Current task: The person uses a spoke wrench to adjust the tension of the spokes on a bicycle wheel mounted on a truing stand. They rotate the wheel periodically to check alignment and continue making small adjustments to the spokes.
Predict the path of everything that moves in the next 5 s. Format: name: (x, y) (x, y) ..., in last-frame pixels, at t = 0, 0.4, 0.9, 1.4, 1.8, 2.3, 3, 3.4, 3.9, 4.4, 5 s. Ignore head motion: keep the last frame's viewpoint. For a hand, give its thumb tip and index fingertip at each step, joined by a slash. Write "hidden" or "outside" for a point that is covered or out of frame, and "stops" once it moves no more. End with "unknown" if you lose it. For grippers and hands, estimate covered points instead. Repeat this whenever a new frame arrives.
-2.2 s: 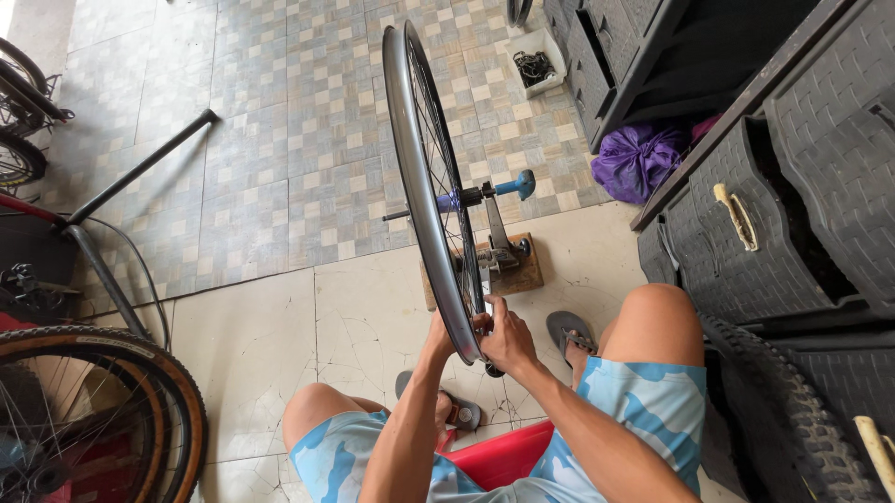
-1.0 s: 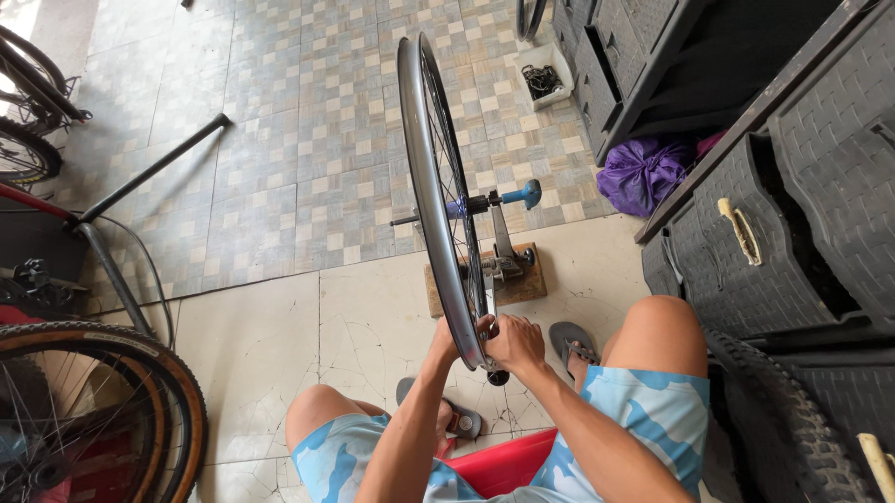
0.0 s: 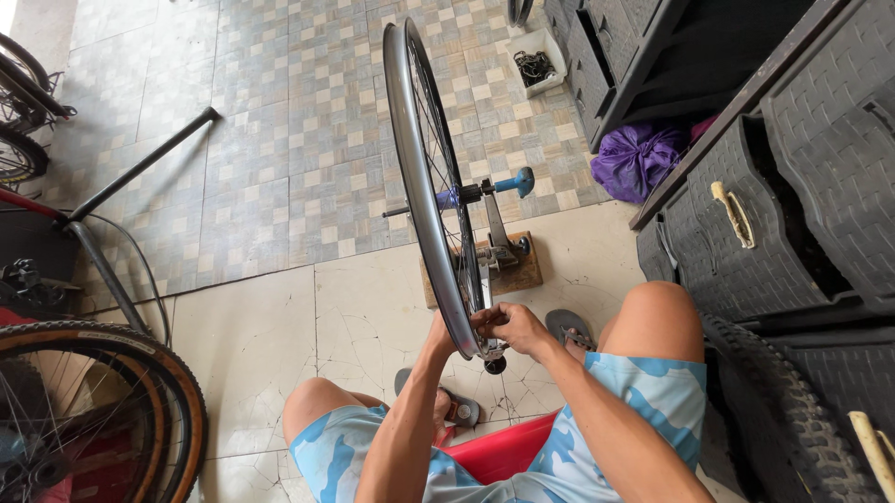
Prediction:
small red spoke wrench: (482, 321) (494, 303) (477, 316) (474, 318) (479, 321) (480, 324) (482, 325) (484, 316) stops
left hand: (488, 311)/(471, 316) (461, 316)/(463, 320) (471, 306)/(473, 305) (473, 310)/(471, 316) (484, 308)/(468, 315) (477, 316)/(462, 318) (474, 314)/(465, 317) (474, 303)/(474, 309) (480, 307)/(463, 312) (473, 304)/(473, 317) (481, 309)/(479, 314)
right hand: (481, 329)/(478, 321) (494, 298)/(491, 294) (482, 321)/(471, 316) (483, 325)/(481, 298) (467, 330)/(493, 318) (479, 324)/(482, 323) (477, 330)/(495, 323) (465, 326)/(494, 326) (469, 336)/(495, 319) (465, 330)/(496, 337) (479, 326)/(480, 320)

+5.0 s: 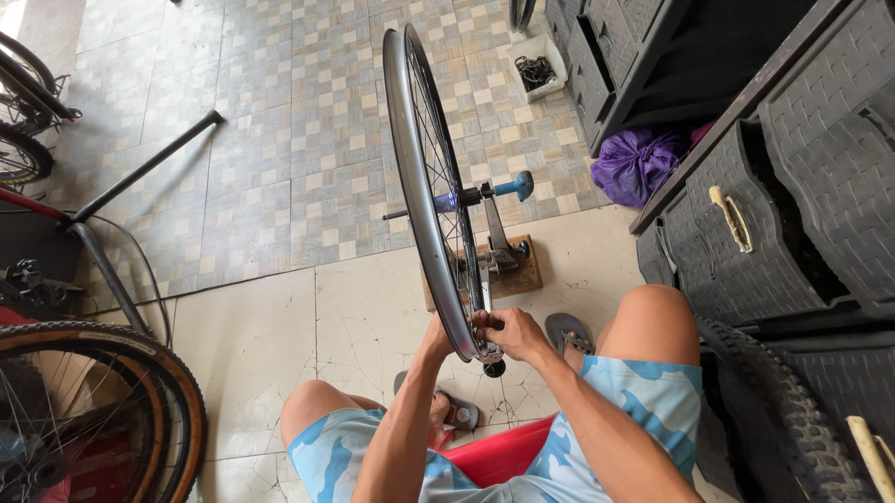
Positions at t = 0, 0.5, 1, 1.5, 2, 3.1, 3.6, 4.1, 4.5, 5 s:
small red spoke wrench: (481, 324) (483, 305) (480, 323) stops
left hand: (482, 315)/(480, 319) (449, 306)/(457, 315) (476, 306)/(474, 307) (477, 312)/(475, 321) (482, 306)/(468, 320) (484, 319)/(472, 315) (479, 319)/(473, 318) (478, 307)/(469, 312) (482, 322)/(469, 328) (481, 311)/(472, 319)
right hand: (480, 332)/(481, 325) (486, 310)/(483, 311) (480, 329)/(486, 331) (477, 331)/(487, 328) (479, 333)/(490, 300) (477, 334)/(495, 299) (476, 326)/(478, 304) (476, 334)/(490, 333) (477, 337)/(490, 338) (487, 326)/(483, 326)

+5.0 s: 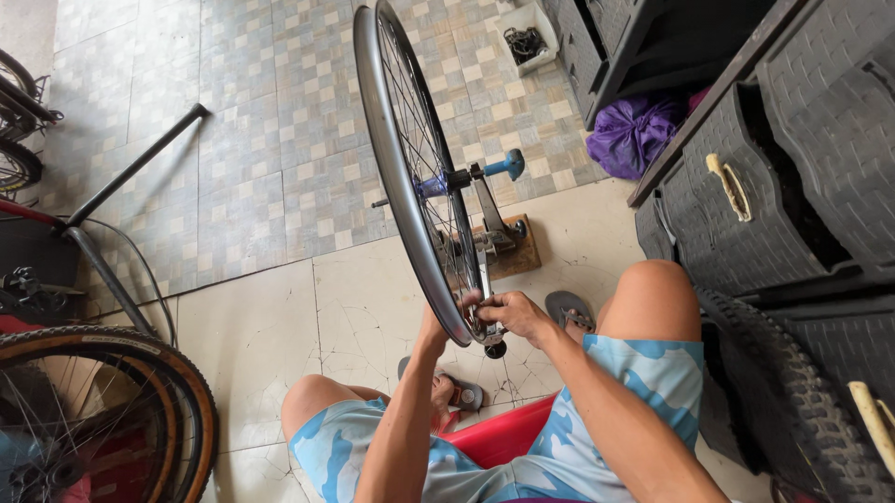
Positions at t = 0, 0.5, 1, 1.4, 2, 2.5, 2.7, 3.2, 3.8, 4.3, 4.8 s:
left hand: (473, 297)/(465, 305) (476, 300)/(472, 298) (470, 305)/(473, 311) (476, 304)/(470, 312) (476, 298)/(469, 306) (473, 304)/(466, 311) (474, 301)/(467, 307) (474, 303)/(471, 300) (473, 297)/(460, 307) (470, 296)/(465, 303) (459, 285)/(464, 297)
right hand: (480, 312)/(477, 313) (481, 311)/(485, 312) (472, 319)/(479, 316) (477, 317)/(488, 312) (467, 320)/(489, 316) (474, 320)/(476, 320) (478, 318)/(478, 315) (466, 324)/(485, 311) (463, 318)/(484, 306) (463, 320)/(487, 312) (475, 313)/(480, 317)

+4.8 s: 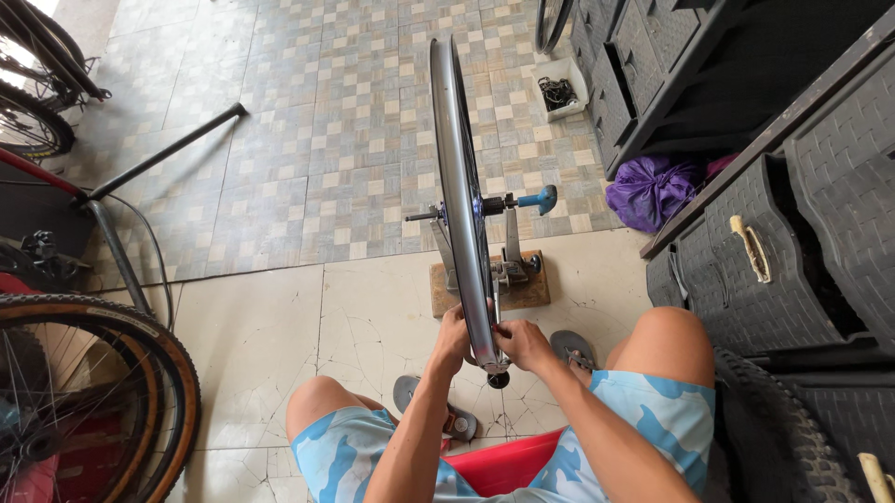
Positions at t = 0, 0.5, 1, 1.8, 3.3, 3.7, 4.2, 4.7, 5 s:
silver spoked bicycle wheel: (463, 205) (468, 206) (476, 206) (482, 207) (474, 187) stops
small red spoke wrench: (498, 331) (523, 288) (538, 296) (530, 305) hidden hidden hidden hidden hidden
left hand: (486, 302)/(487, 316) (495, 307)/(497, 310) (491, 317)/(497, 309) (484, 301)/(483, 322) (453, 310)/(454, 311) (443, 303)/(445, 307) (445, 305)/(448, 311) (446, 312)/(448, 319) (447, 315)/(450, 321)
right hand: (493, 333)/(497, 339) (517, 291)/(525, 303) (537, 303)/(551, 312) (529, 310)/(537, 311) (507, 378)/(505, 378) (509, 379)/(509, 378) stops

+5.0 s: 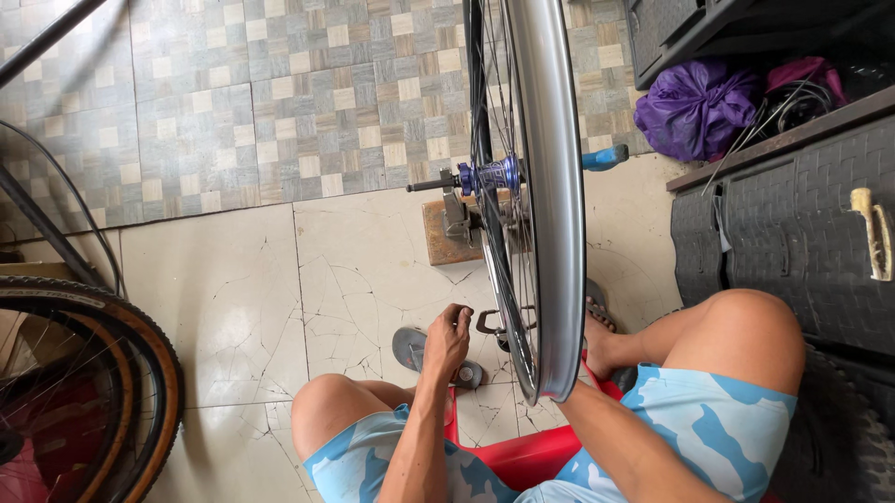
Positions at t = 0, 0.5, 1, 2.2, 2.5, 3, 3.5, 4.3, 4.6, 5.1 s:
silver spoked bicycle wheel: (527, 170) (527, 170) (527, 170) (527, 170) (527, 170) (527, 170) (515, 202) (526, 251) (520, 246) (526, 223)
left hand: (466, 308)/(467, 310) (473, 310)/(474, 311) (433, 294)/(470, 281) (412, 298)/(472, 280) (413, 298)/(473, 281) (436, 294)/(476, 280) (475, 299)/(485, 281) (487, 292)/(508, 272) (485, 239)/(497, 197) (500, 306)/(505, 317)
right hand: (533, 353)/(532, 349) (527, 353)/(526, 349) (525, 349)/(525, 345) (524, 344)/(525, 341) (527, 343)/(528, 339) (561, 277)/(560, 272) (555, 307)/(547, 288) stops

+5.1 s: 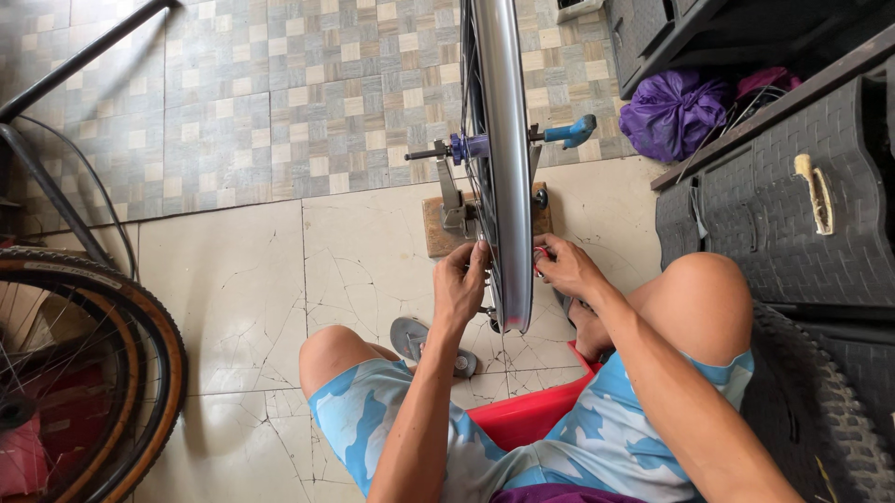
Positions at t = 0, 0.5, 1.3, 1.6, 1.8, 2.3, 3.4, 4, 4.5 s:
silver spoked bicycle wheel: (496, 145) (462, 141) (451, 139) (452, 138) (448, 137) (454, 146) stops
small red spoke wrench: (541, 254) (521, 256) (521, 262) (510, 280) (507, 282) (503, 289) (518, 270) (506, 287) (513, 285)
left hand: (483, 241)/(489, 256) (475, 261)/(477, 260) (503, 254)/(499, 245) (507, 255)/(496, 242) (505, 254)/(493, 241) (505, 283)/(491, 296) (484, 266)/(486, 272) (499, 273)/(500, 271) (504, 281)/(496, 287)
right hand: (536, 256)/(531, 250) (529, 263)/(527, 259) (525, 271)/(530, 270) (515, 291)/(516, 289) (507, 294)/(511, 293) (504, 297)/(506, 291) (520, 276)/(524, 276) (504, 296)/(511, 293) (509, 294)/(508, 288)

